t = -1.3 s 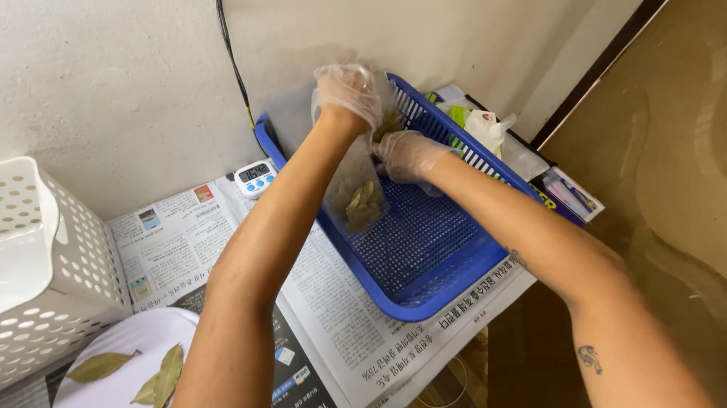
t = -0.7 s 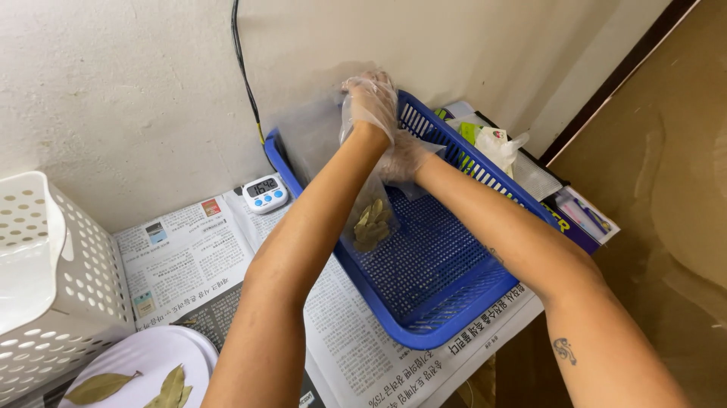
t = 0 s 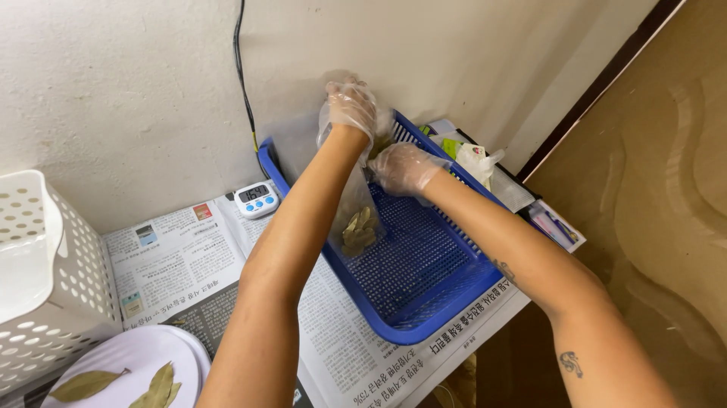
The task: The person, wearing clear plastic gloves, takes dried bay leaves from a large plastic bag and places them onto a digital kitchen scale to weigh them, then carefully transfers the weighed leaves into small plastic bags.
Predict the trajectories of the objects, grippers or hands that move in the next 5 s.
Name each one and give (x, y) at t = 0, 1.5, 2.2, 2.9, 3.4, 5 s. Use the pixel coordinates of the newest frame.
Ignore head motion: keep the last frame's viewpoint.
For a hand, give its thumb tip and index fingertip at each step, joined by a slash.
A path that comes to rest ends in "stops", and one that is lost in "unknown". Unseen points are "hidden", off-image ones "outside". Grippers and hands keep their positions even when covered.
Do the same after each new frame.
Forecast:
small clear bag filled with bay leaves: (356, 202) (335, 197) stops
left hand: (364, 113)/(361, 102) (310, 175)/(301, 138) (260, 267)/(250, 229) (148, 342)/(157, 324) (142, 370)/(155, 351) outside
right hand: (374, 172)/(382, 175) (389, 177)/(370, 138) (393, 182)/(375, 150) (396, 186)/(368, 155) (386, 186)/(365, 149) outside

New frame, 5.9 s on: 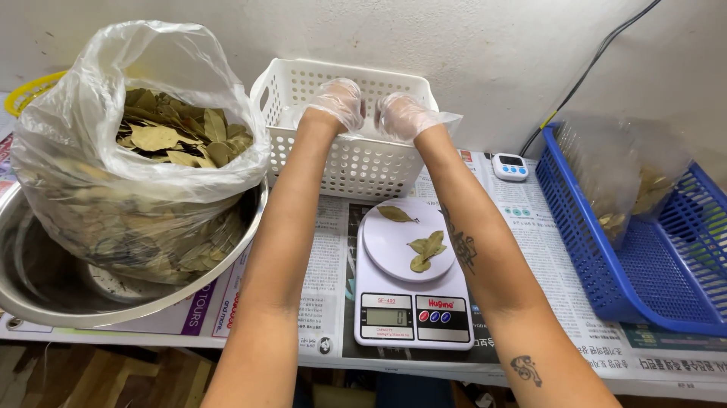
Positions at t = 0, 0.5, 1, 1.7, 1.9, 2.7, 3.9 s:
small empty clear plastic bag: (370, 120) (410, 81) (449, 153) (417, 173) (415, 173) (412, 183) (413, 171)
left hand: (365, 112)/(361, 112) (365, 49)/(360, 20) (431, 166)/(397, 118) (413, 163)/(409, 166) (404, 162)/(400, 170) (431, 187)/(436, 170) (414, 172)/(404, 174)
right hand: (387, 120)/(390, 114) (467, 44)/(451, 43) (491, 138)/(480, 149) (428, 178)/(456, 150) (422, 180)/(449, 147) (422, 172)/(434, 181) (440, 173)/(456, 163)

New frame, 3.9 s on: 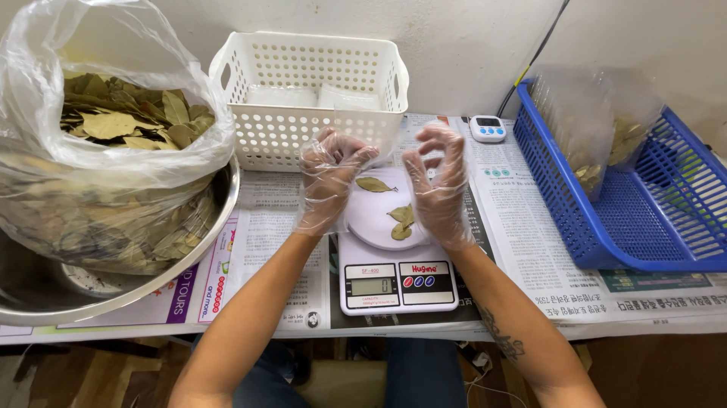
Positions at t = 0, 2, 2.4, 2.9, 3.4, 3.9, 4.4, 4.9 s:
small empty clear plastic bag: (381, 147) (372, 154) (369, 151) (379, 142) (330, 154) (313, 154) (305, 148) (304, 162)
left hand: (382, 148)/(372, 151) (349, 136)/(365, 125) (367, 145)/(381, 148) (406, 189)/(432, 123) (360, 166)/(334, 111) (331, 171)/(293, 106) (331, 162)/(277, 109) (335, 165)/(280, 132)
right hand: (407, 147)/(422, 134) (453, 150)/(387, 136) (475, 144)/(379, 150) (469, 114)/(387, 114) (430, 179)/(412, 161) (383, 217)/(372, 183) (349, 87)/(346, 91) (159, 143)/(150, 116)

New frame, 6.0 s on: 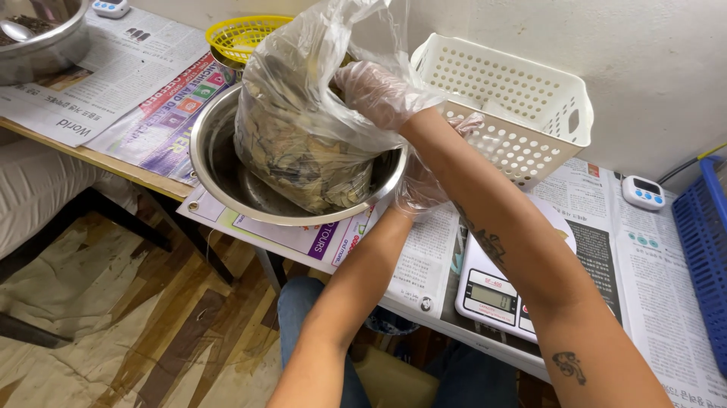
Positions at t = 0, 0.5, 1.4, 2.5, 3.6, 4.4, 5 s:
small empty clear plastic bag: (437, 170) (448, 158) (442, 164) (438, 166) (434, 161) (434, 159) (446, 155)
handful of dried bay leaves: hidden hidden hidden hidden (346, 64) (361, 45) (436, 50)
left hand: (479, 174)/(454, 119) (477, 176)/(456, 123) (474, 179)/(452, 129) (472, 181)/(451, 133) (437, 137)/(452, 142) (452, 173)/(450, 137) (472, 180)/(452, 131)
right hand: (347, 91)/(341, 101) (359, 65)/(367, 41) (354, 81)/(338, 82) (347, 91)/(336, 105) (355, 59)/(344, 48) (362, 51)/(361, 46) (434, 55)/(438, 43)

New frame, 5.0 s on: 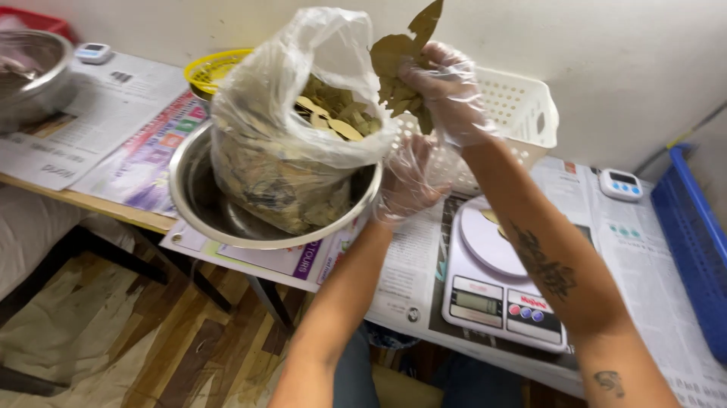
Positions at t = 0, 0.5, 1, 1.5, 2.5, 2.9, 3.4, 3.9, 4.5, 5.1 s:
small empty clear plastic bag: (426, 162) (464, 168) (469, 176) (470, 176) (479, 177) (474, 179) (470, 182) (467, 187) (467, 206) (456, 201)
handful of dried bay leaves: (403, 66) (531, 190) (510, 227) stops
round pale bay leaf: hidden hidden (509, 233) (456, 270) stops
small bay leaf fragments: hidden hidden hidden (596, 269) (596, 269) (587, 274) (595, 296) (586, 336) outside (528, 272)
left hand: (453, 183)/(429, 139) (482, 187)/(471, 141) (474, 193)/(467, 155) (482, 194)/(478, 153) (484, 195)/(484, 161) (485, 197)/(480, 162) (483, 194)/(475, 163) (484, 200)/(474, 162) (484, 218)/(471, 181) (463, 217)/(460, 177)
right hand: (398, 71)/(402, 60) (539, 190)/(537, 182) (548, 222)/(522, 197) (592, 220)/(578, 194) (611, 269)/(598, 245) (591, 287)/(574, 278) (593, 310)/(587, 290) (582, 355)/(571, 330) (626, 400)/(603, 391) (522, 258)/(506, 240)

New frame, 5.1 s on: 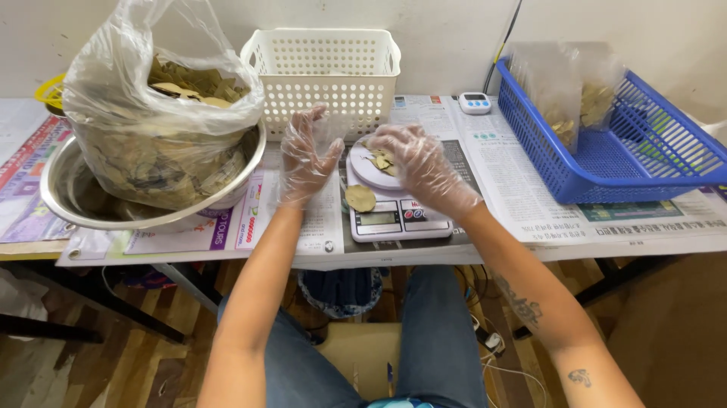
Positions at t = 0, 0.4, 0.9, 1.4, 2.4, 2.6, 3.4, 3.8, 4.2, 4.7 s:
small empty clear plastic bag: (327, 130) (323, 137) (322, 135) (348, 113) (365, 104) (368, 107) (370, 106) (346, 95) (355, 97) (359, 103)
round pale bay leaf: (360, 198) (351, 198) (373, 145) (381, 140) (381, 140) (381, 140) (381, 140) (381, 140) (379, 134) (389, 132)
left hand: (338, 142)/(323, 109) (333, 150)/(318, 115) (333, 143)/(318, 108) (357, 130)/(339, 85) (371, 124)/(368, 76) (375, 125)/(374, 75) (373, 127)/(372, 70) (351, 121)/(341, 62) (355, 125)/(348, 65) (357, 131)/(354, 73)
right hand: (389, 158)/(372, 147) (361, 206)/(362, 198) (380, 131)/(388, 137) (415, 98)/(423, 102) (392, 106)/(369, 100) (382, 119)/(363, 108) (381, 121)/(367, 119) (395, 107)/(391, 99) (371, 148)/(374, 124) (384, 140)/(379, 125)

